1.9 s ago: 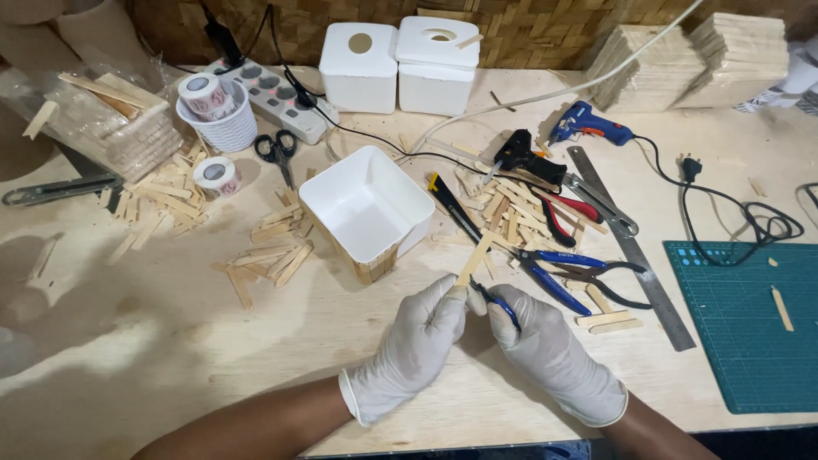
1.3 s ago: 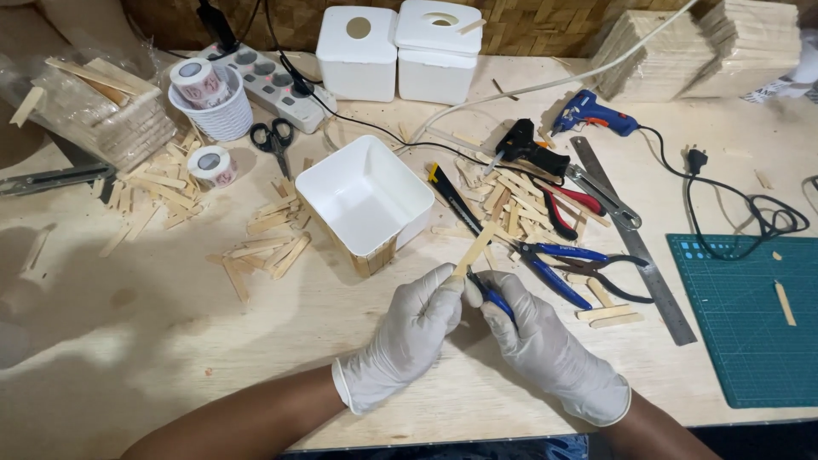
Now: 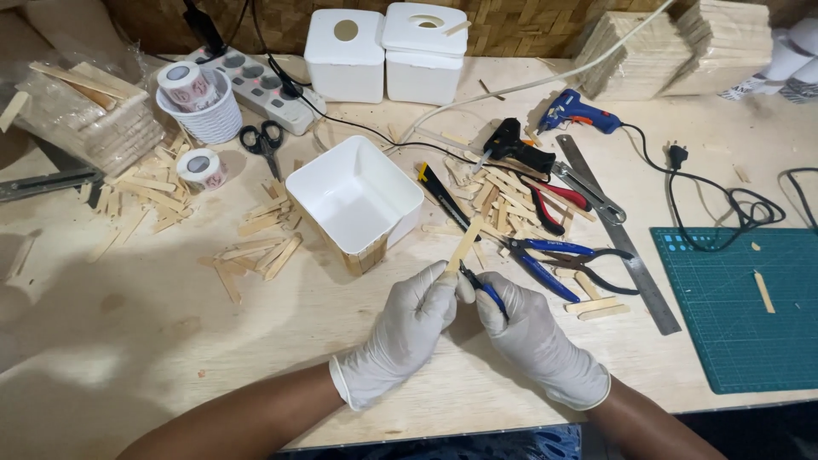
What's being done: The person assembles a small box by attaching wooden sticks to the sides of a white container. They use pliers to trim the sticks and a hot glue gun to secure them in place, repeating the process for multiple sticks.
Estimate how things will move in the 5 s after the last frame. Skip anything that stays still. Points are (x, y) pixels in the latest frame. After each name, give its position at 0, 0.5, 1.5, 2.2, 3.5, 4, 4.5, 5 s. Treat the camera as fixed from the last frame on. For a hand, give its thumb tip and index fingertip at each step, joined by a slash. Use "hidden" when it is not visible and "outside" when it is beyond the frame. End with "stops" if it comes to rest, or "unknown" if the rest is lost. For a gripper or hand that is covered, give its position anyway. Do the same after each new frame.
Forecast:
left hand: (450, 276)/(466, 302) (438, 265)/(457, 289) (450, 273)/(463, 287) (451, 277)/(455, 297) (448, 277)/(457, 298) (451, 277)/(467, 276) (449, 276)/(462, 275) (447, 272)/(462, 282)
right hand: (479, 295)/(476, 300) (480, 296)/(489, 267) (488, 300)/(474, 273) (482, 302)/(471, 278) (481, 301)/(480, 286) (479, 297)/(479, 286) (474, 297)/(471, 276) (473, 301)/(469, 279)

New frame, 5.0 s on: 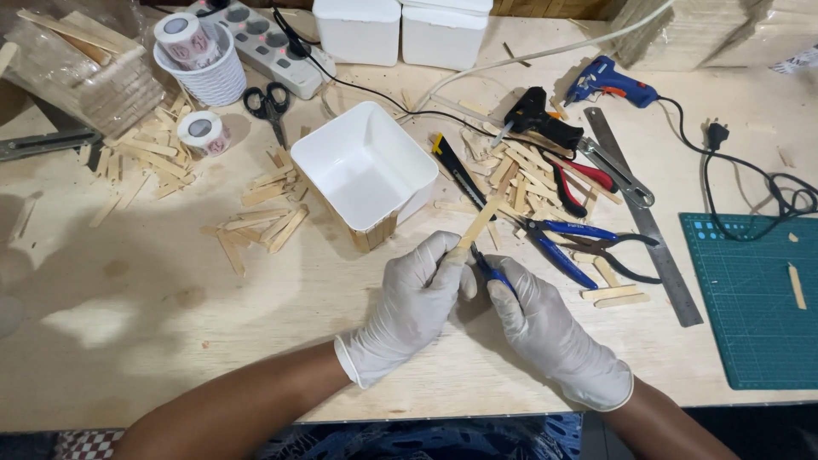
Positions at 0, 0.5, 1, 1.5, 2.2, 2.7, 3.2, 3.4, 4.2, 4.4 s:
wooden craft stick: (469, 236) (472, 236) (469, 236) (472, 240) (474, 243) (476, 240) (466, 231) (478, 238) (483, 248) (487, 248)
blue-handled cutting pliers: (493, 272) (495, 273) (493, 272) (495, 274) (498, 277) (501, 275) (531, 245) (529, 206) (548, 191) (549, 189)
left hand: (460, 251)/(475, 263) (459, 254)/(473, 267) (460, 253)/(473, 265) (462, 253)/(476, 264) (465, 260)/(479, 270) (466, 253)/(481, 268) (448, 235)/(465, 264) (461, 249)/(467, 255) (480, 256)/(482, 243) (481, 258)/(486, 250)
right hand: (485, 282)/(482, 258) (487, 281)/(487, 254) (483, 280)/(480, 252) (490, 280)/(484, 254) (494, 281)/(494, 262) (495, 287)/(492, 270) (498, 260)/(502, 244) (492, 245)/(501, 229) (497, 227)/(508, 211) (510, 226)/(518, 214)

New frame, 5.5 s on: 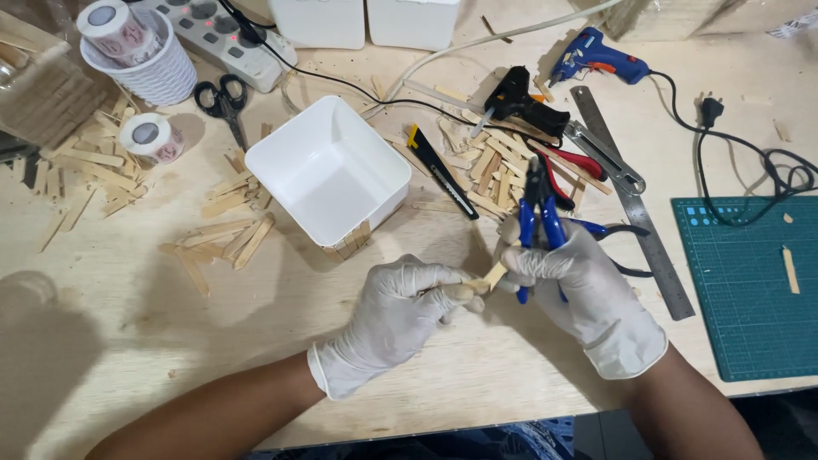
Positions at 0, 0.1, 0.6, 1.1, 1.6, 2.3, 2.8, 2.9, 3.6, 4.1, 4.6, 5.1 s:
wooden craft stick: (476, 284) (473, 289) (448, 284) (426, 265) (424, 250) (419, 257) stops
blue-handled cutting pliers: (538, 208) (519, 220) (512, 243) (632, 162) (518, 236) (482, 264) (480, 264) (482, 262) (481, 264) (483, 265) stops
left hand: (486, 290)/(485, 283) (487, 296)/(487, 291) (456, 286)/(462, 300) (432, 266)/(445, 270) (420, 253)/(434, 261) (430, 249)/(428, 246) (432, 246)/(432, 239) (432, 248)/(434, 241) (430, 250)/(432, 246) (430, 249)/(432, 241) (438, 257)/(436, 244) (429, 263)/(429, 242)
right hand: (490, 257)/(499, 236) (486, 268)/(492, 246) (481, 271)/(479, 262) (577, 175)/(583, 172) (498, 248)/(509, 223) (471, 269)/(461, 249) (469, 273)/(464, 260) (470, 274)/(465, 261) (464, 269)/(462, 265) (465, 270)/(462, 265) (476, 271)/(479, 267) (479, 272)/(469, 246)

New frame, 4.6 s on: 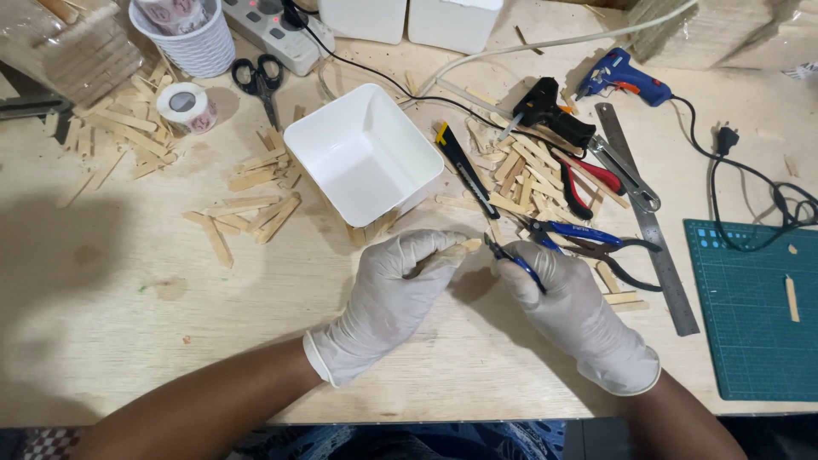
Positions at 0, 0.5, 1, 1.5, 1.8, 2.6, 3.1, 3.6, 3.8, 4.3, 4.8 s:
wooden craft stick: (451, 253) (447, 250) (445, 262) (441, 264) stops
blue-handled cutting pliers: (511, 259) (515, 258) (509, 268) (506, 273) (501, 272) (493, 274) (485, 276) (484, 277) (486, 277) (484, 279) (500, 259)
left hand: (473, 246)/(472, 235) (461, 253)/(461, 234) (468, 271)/(466, 243) (466, 270)/(462, 247) (457, 266)/(457, 247) (453, 272)/(459, 252) (461, 274)/(465, 251) (462, 276)/(465, 255) (462, 275)/(464, 253) (463, 276)/(462, 250) (457, 270)/(458, 255)
right hand: (500, 267)/(501, 264) (508, 266)/(498, 242) (495, 274)/(484, 252) (496, 280)/(491, 264) (487, 278)/(488, 268) (481, 287)/(476, 269) (480, 283)/(475, 294) (483, 287)/(481, 291) (482, 287)/(484, 288) (483, 288)/(480, 296) (495, 253)/(491, 288)

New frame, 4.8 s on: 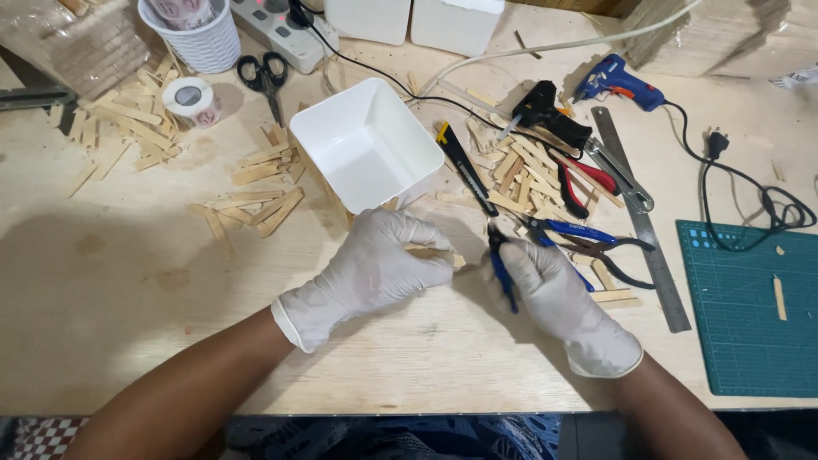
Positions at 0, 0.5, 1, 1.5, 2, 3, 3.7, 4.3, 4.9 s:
wooden craft stick: (437, 256) (460, 252) (448, 244) (464, 198) (486, 214) (472, 216) (455, 161) (462, 174) (467, 180)
blue-handled cutting pliers: (498, 256) (483, 260) (494, 263) stops
black hot glue gun: (547, 116) (547, 116) (547, 116) (547, 116) (551, 113) (557, 117) (555, 198) (535, 202) (537, 203)
left hand: (457, 264)/(458, 250) (466, 242)/(470, 236) (475, 247)/(457, 229) (481, 190)/(491, 201) (487, 182)/(499, 218) (474, 236)/(487, 240) (450, 196)/(449, 208) (454, 212)/(449, 219) (460, 225)/(455, 226)
right hand: (494, 249)/(489, 284) (466, 287)/(482, 232) (451, 248)/(462, 235) (521, 163)/(532, 136) (541, 148)/(554, 124) (554, 144)/(571, 108) (543, 213)/(550, 190) (525, 218)/(531, 200) (528, 216)/(534, 199)

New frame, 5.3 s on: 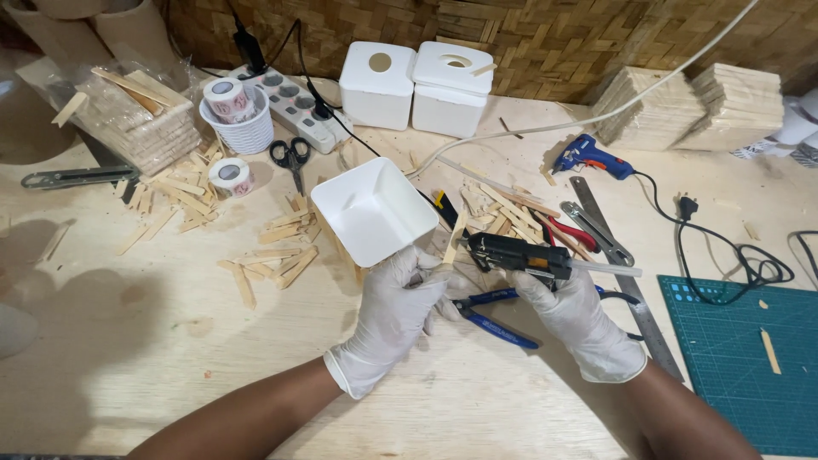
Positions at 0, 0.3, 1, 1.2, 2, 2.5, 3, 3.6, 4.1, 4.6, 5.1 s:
wooden craft stick: (455, 239) (456, 239) (456, 238) (455, 237) (447, 225) (454, 218) (465, 242) (493, 227) (487, 231) (463, 269) (445, 270)
black hot glue gun: (518, 256) (518, 255) (519, 255) (518, 254) (539, 194) (529, 182) (532, 192) stops
open white container with stick cladding: (373, 217) (373, 217) (373, 217) (373, 217) (373, 217) (373, 217) (373, 217) (385, 228) (385, 213) (432, 247) (441, 248)
left hand: (450, 275)/(445, 272) (453, 274)/(447, 270) (450, 274)/(446, 267) (449, 274)/(446, 268) (445, 257)/(442, 262) (443, 248)/(443, 250) (464, 272)/(460, 264) (409, 245)/(406, 220) (398, 274)/(395, 253) (458, 288)/(444, 259) (459, 293)/(443, 255)
right hand: (504, 267)/(512, 254) (506, 267)/(514, 253) (507, 262)/(511, 250) (508, 265)/(512, 253) (535, 222)/(532, 212) (524, 198)/(547, 188) (456, 251)/(455, 243) (486, 241)/(475, 233) (486, 244)/(483, 240) (471, 278)/(481, 260) (472, 282)/(471, 268)

